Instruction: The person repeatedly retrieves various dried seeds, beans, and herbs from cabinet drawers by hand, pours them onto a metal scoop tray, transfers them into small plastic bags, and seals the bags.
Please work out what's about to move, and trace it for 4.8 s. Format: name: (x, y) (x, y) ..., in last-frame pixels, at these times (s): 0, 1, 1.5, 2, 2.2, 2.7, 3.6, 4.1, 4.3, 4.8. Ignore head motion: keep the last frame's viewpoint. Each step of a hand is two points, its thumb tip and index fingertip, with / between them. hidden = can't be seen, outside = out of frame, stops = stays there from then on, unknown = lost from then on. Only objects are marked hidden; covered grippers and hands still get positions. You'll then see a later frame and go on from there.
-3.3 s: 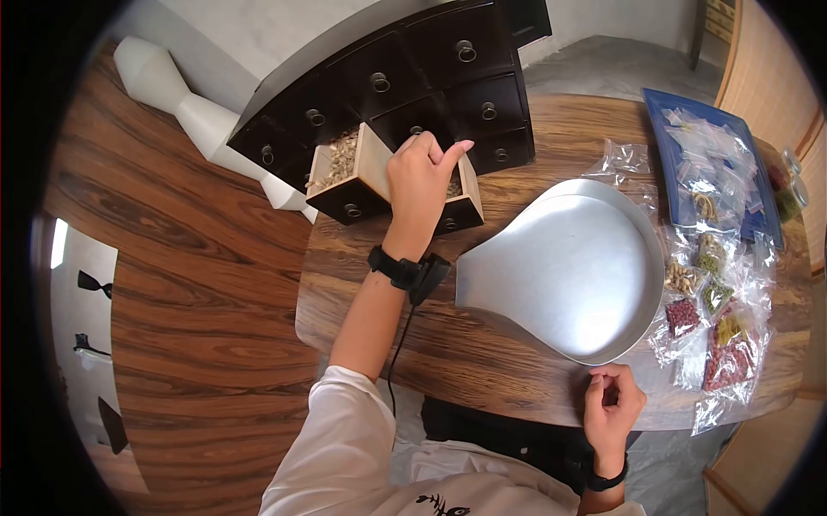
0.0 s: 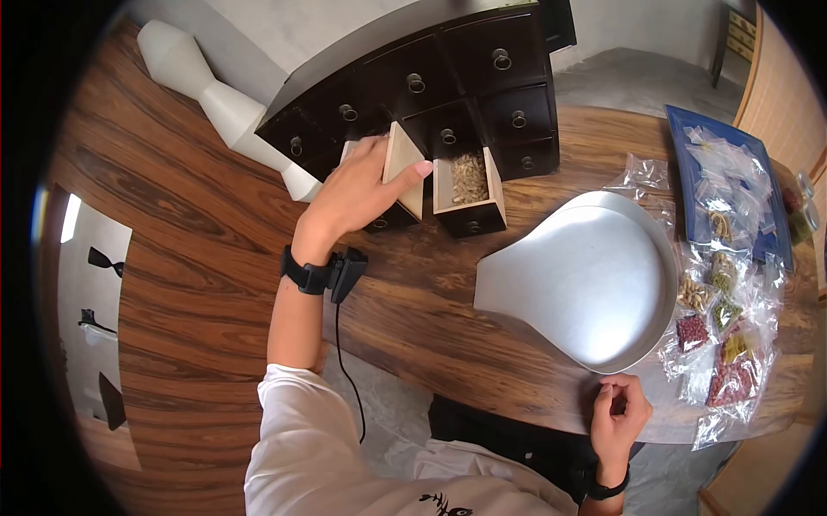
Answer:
handful of pale dried herb pieces: hidden (382, 154) (373, 146) (367, 133) (360, 127) (361, 121) (442, 144) (452, 155) stops
left hand: (427, 166)/(397, 144) (407, 146)/(393, 151) (402, 126)/(388, 155) (393, 118)/(383, 141) (384, 106)/(374, 128) (381, 100)/(370, 123) (456, 116)/(463, 153) (460, 132)/(460, 161) (460, 134)/(463, 154) (465, 130)/(476, 154)

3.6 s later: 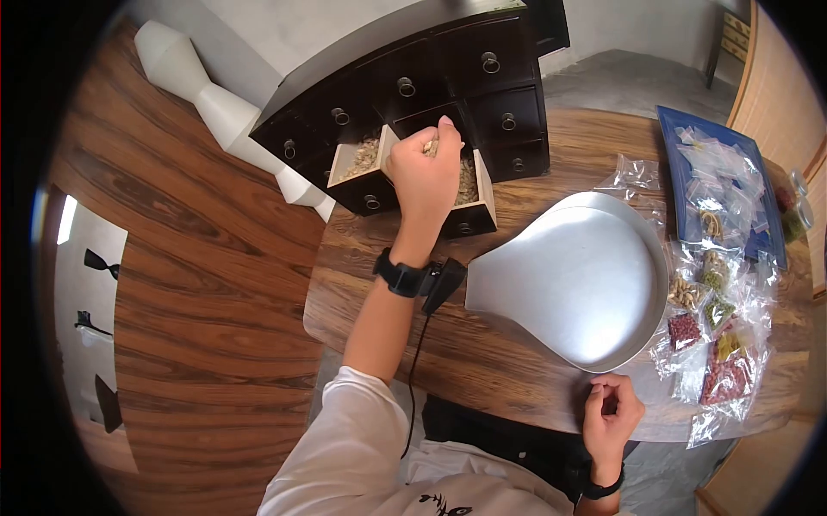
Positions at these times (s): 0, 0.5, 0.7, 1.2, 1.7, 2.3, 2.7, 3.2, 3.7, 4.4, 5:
handful of pale dried herb pieces: (432, 147) (442, 158) (442, 158) (445, 157) hidden hidden hidden hidden hidden hidden hidden
handful of pale dried herb pieces: hidden hidden hidden hidden hidden hidden hidden hidden (374, 155) (352, 132) (447, 198)
left hand: (446, 119)/(452, 156) (450, 135)/(451, 163) (450, 136)/(453, 156) (456, 133)/(467, 156) (451, 137)/(470, 156) (368, 153)/(362, 146) (405, 151)/(383, 153) (407, 145)/(386, 158) (411, 140)/(385, 170) (371, 110)/(362, 132) (461, 167)/(447, 186)

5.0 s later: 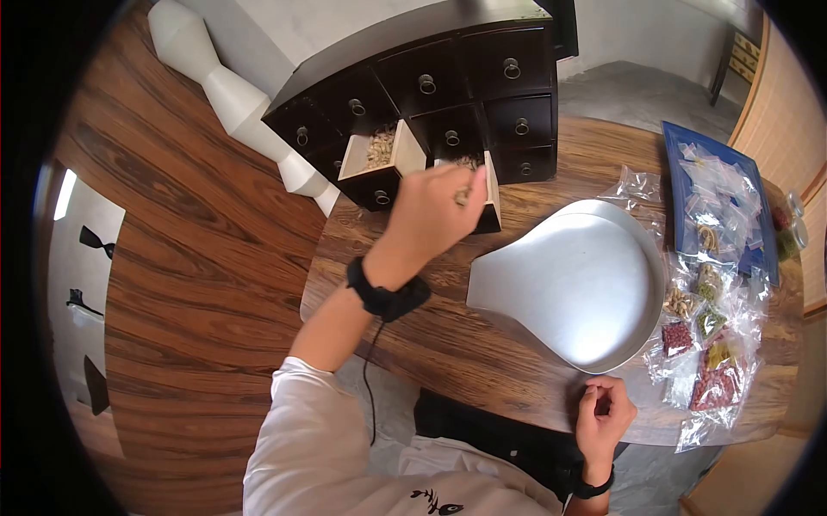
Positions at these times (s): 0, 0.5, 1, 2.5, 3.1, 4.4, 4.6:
left hand: (478, 167)/(461, 184) (493, 155)/(472, 162) (488, 181)/(476, 186) (432, 190)/(437, 186) (443, 206)/(446, 186) (428, 229)/(424, 201) (420, 221)/(414, 188)

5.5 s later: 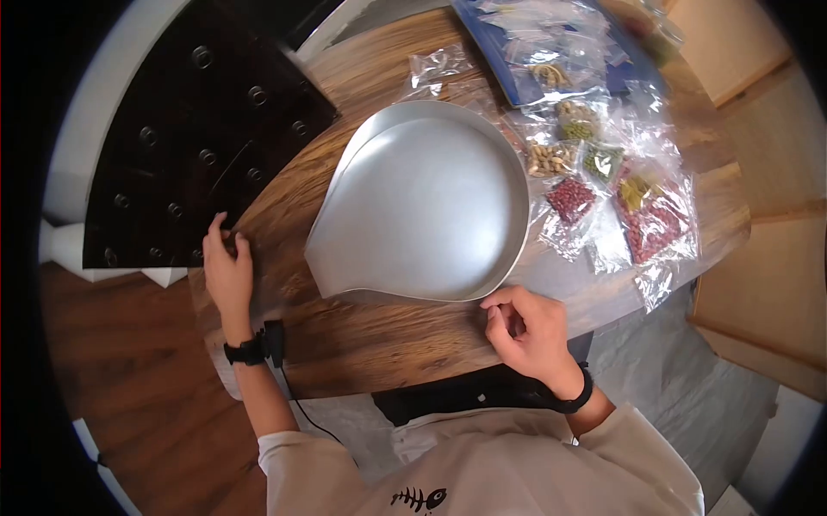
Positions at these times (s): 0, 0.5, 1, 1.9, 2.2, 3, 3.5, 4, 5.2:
black wooden drawer of red beans: (213, 221) (213, 221) (216, 220) (228, 236) stops
handful of red beans: hidden hidden hidden hidden hidden hidden hidden (368, 225) (410, 227)
left hand: (238, 237)/(226, 219) (242, 245)/(226, 225) (240, 240)/(225, 219) (216, 212)/(211, 210) (229, 209)/(220, 213) (214, 195)/(214, 232) (196, 199)/(201, 235) (391, 185)/(361, 229) (382, 166)/(433, 195)

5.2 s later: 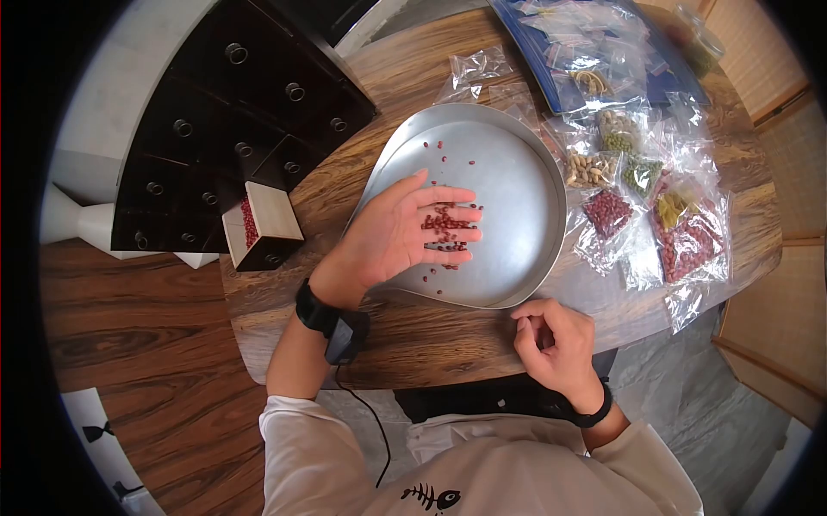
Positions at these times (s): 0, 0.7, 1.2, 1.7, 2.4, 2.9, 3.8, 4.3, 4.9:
small clear plastic zip bag: hidden hidden (641, 270) (643, 267) (685, 262) (535, 326) (501, 343) (496, 340) (492, 338)
left hand: (420, 168)/(471, 200) (433, 264)/(435, 277) (523, 392)/(519, 391) (519, 392)/(516, 389) (518, 394)/(521, 387) (506, 353)/(513, 348) (508, 371)/(505, 368) (512, 363)/(506, 359) (504, 373)/(511, 363)
right hand: (523, 319)/(523, 315) (540, 321)/(537, 309) (642, 280)/(650, 268) (649, 273)/(653, 263) (679, 266)/(681, 277) (560, 335)/(577, 312) (518, 360)/(520, 350) (504, 367)/(510, 344) (500, 380)/(507, 356)

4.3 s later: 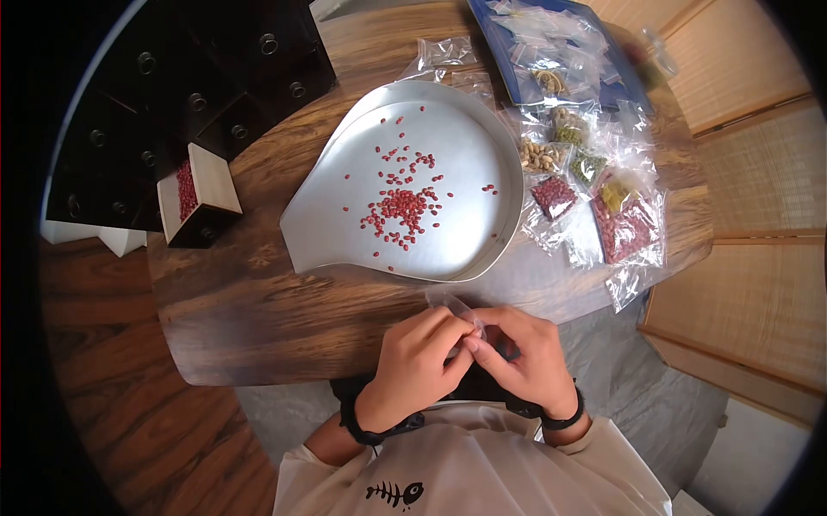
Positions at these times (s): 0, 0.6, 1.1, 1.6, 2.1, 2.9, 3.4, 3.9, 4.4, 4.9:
handful of red beans: (402, 205) (402, 205) (402, 205) (402, 205) (402, 205) (402, 205) (402, 205) (402, 205) (402, 205) (428, 187)
small clear plastic zip bag: (457, 313) (453, 312) (455, 310) (453, 309) (464, 305) (477, 324) (468, 340) (454, 360) (317, 313) (297, 307)
metal scoop tray: (413, 184) (413, 184) (413, 184) (413, 184) (413, 184) (413, 184) (413, 184) (413, 184) (413, 184) (431, 167)
left hand: (473, 337)/(469, 332) (466, 347)/(474, 336) (461, 337)/(449, 347) (443, 321)/(430, 339) (471, 332)/(463, 339) (487, 373)/(495, 319) (479, 376)/(475, 294) (468, 363)/(448, 313) (337, 300)/(306, 296) (311, 301)/(283, 290)
right hand: (469, 340)/(473, 316) (466, 354)/(470, 329) (472, 325)/(478, 316) (475, 321)/(491, 323) (480, 320)/(495, 318) (487, 348)/(488, 341) (482, 343)/(490, 340) (461, 342)/(468, 340) (515, 245)/(530, 214) (521, 243)/(527, 206)

